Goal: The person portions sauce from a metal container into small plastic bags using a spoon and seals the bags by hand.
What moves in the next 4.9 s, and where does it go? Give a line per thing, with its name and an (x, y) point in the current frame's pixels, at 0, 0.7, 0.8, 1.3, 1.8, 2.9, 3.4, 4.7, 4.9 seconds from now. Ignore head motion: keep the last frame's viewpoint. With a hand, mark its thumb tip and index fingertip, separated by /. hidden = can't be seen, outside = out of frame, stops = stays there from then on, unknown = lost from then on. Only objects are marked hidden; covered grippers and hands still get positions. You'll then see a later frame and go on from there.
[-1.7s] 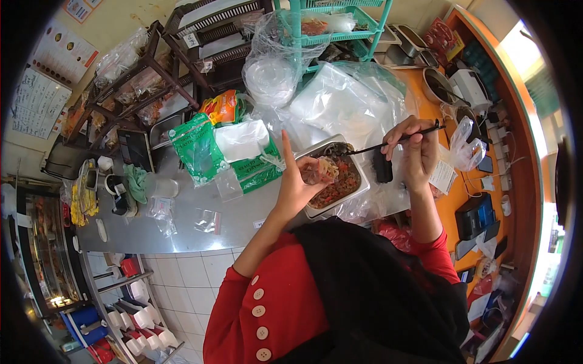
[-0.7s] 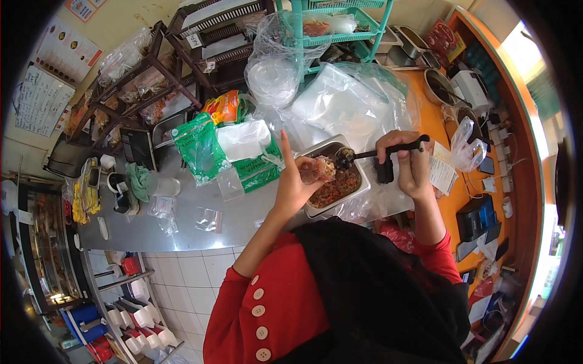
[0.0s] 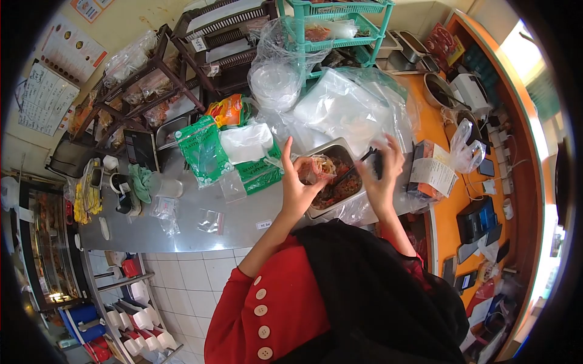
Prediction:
black long-handled spoon: (350, 171) (341, 178) stops
small clear zip bag: (316, 168) (329, 160) (328, 162) (323, 172) (320, 169) (182, 174) (134, 166) (183, 107) hidden
small clear zip bag: (211, 222) (211, 222) (211, 222) (211, 222) (211, 222) (211, 222) (211, 222) (197, 214) (195, 219)
left hand: (330, 178)/(292, 138) (317, 173)/(301, 145) (315, 169)/(305, 146) (317, 170)/(316, 160) (311, 161)/(313, 158) (176, 177)/(174, 168) (124, 187)/(118, 177) (184, 214)/(184, 210) (183, 213)/(181, 208)
right hand: (356, 162)/(368, 150) (343, 163)/(337, 162) (342, 162)/(336, 160) (335, 169)/(332, 165) (336, 157)/(339, 155) (181, 166)/(181, 164) (133, 151)/(134, 152) (173, 106)/(181, 97) (168, 116)/(183, 112)

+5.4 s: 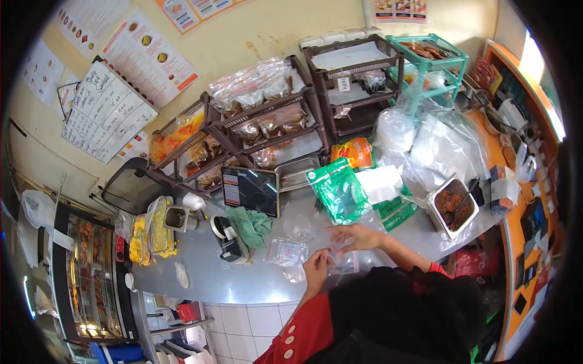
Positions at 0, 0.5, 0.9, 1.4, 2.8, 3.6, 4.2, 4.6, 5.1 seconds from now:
black long-handled spoon: (461, 202) (461, 202) (461, 202) (461, 202) (461, 202) (467, 200) (456, 195) (453, 208) (463, 214)
small clear zip bag: (341, 258) (372, 245) (418, 240) hidden (449, 200) (438, 221) stops
left hand: (326, 251)/(329, 250) (364, 240)/(360, 239) (418, 235)/(415, 234) (442, 231)/(439, 236) (458, 208)/(452, 193) (446, 221)/(441, 213) stops
right hand: (338, 248)/(327, 228) (385, 246)/(376, 218) (429, 238)/(429, 205) (453, 237)/(457, 210) (479, 180)/(482, 170) (473, 194)/(474, 191) (465, 188)/(462, 190) (464, 200)/(461, 207) (478, 199)/(472, 206)

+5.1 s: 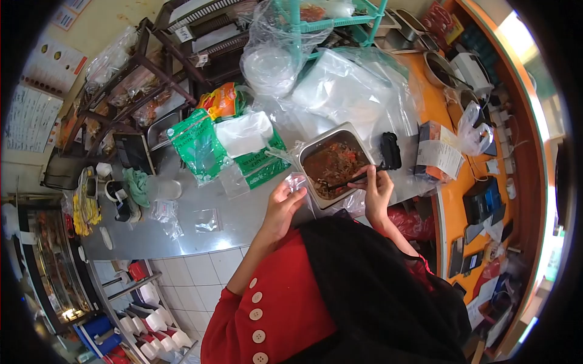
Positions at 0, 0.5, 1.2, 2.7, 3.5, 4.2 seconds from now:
black long-handled spoon: (353, 179) (363, 156) (380, 173) hidden (360, 161) (360, 161)
small clear zip bag: (297, 185) (298, 173) (325, 157) (333, 164) (342, 175) (348, 155)
left hand: (302, 189)/(301, 177) (306, 179)/(296, 162) (338, 164)/(322, 147) (345, 174)/(323, 142) (345, 167)/(345, 156) (353, 145)/(353, 135)
right hand: (371, 165)/(361, 173) (396, 141)/(392, 143) (411, 188)/(421, 185) (348, 173)/(351, 169) (466, 207)/(478, 199) (467, 274)/(478, 270)

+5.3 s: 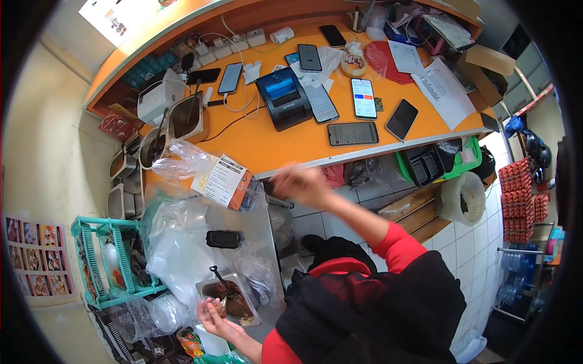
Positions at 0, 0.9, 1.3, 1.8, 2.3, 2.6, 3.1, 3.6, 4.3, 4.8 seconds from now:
small clear zip bag: (213, 308) (212, 325) outside outside outside outside hidden hidden hidden hidden
left hand: (209, 305)/(203, 301) (207, 327)/(205, 319) outside outside outside outside outside outside outside outside
right hand: (288, 186)/(283, 181) (209, 320)/(209, 316) outside outside outside outside/(183, 361) outside/(184, 363) outside outside outside

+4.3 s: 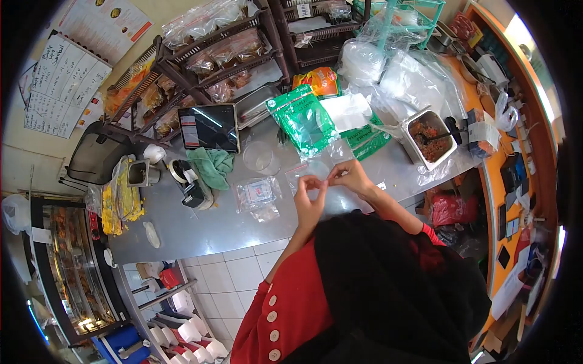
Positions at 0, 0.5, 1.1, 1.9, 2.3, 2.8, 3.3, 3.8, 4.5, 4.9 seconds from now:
small clear zip bag: (326, 187) (321, 205) (349, 172) (406, 127) (381, 142) (411, 153) (406, 154) (408, 152) (402, 139) (400, 146)
left hand: (323, 184)/(314, 178) (317, 197)/(319, 195) (346, 170)/(342, 168) (414, 121)/(404, 110) (384, 127)/(382, 124) (419, 144)/(413, 141) (413, 148)/(408, 145) (417, 148)/(410, 141) (413, 137)/(403, 126) (411, 138)/(404, 135)
right hand: (328, 183)/(330, 179) (326, 200)/(330, 195) (366, 174)/(372, 175) (461, 128)/(473, 122) (444, 129)/(448, 120) (447, 138)/(447, 132) (443, 133)/(440, 136) (442, 135)/(437, 139) (464, 124)/(459, 125) (440, 123)/(439, 123)

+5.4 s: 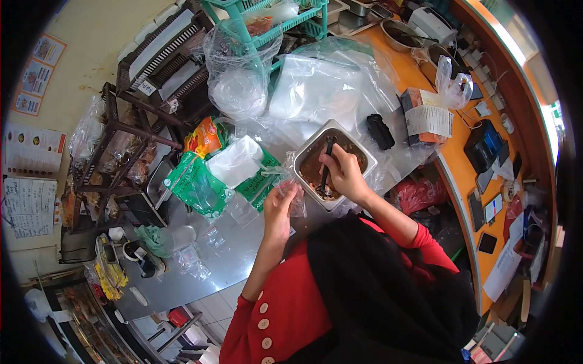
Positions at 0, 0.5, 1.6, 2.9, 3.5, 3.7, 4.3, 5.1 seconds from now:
black long-handled spoon: (326, 166) (359, 142) (374, 164) (357, 153) (366, 158) stops
small clear zip bag: (291, 194) (292, 182) (324, 166) (302, 177) (257, 216) (239, 225) (174, 252) (158, 264)
left hand: (293, 187)/(293, 181) (303, 187)/(292, 173) (333, 176)/(323, 160) (317, 182)/(304, 168) (277, 213)/(262, 199) (263, 231)/(233, 206) (173, 246)/(170, 240) (157, 268)/(154, 263)
right hand: (326, 155)/(326, 158) (372, 116)/(365, 121) (391, 173)/(387, 162) (373, 143)/(373, 137) (275, 219)/(267, 214) (253, 224)/(244, 225) (169, 241)/(164, 234) (154, 259)/(154, 255)

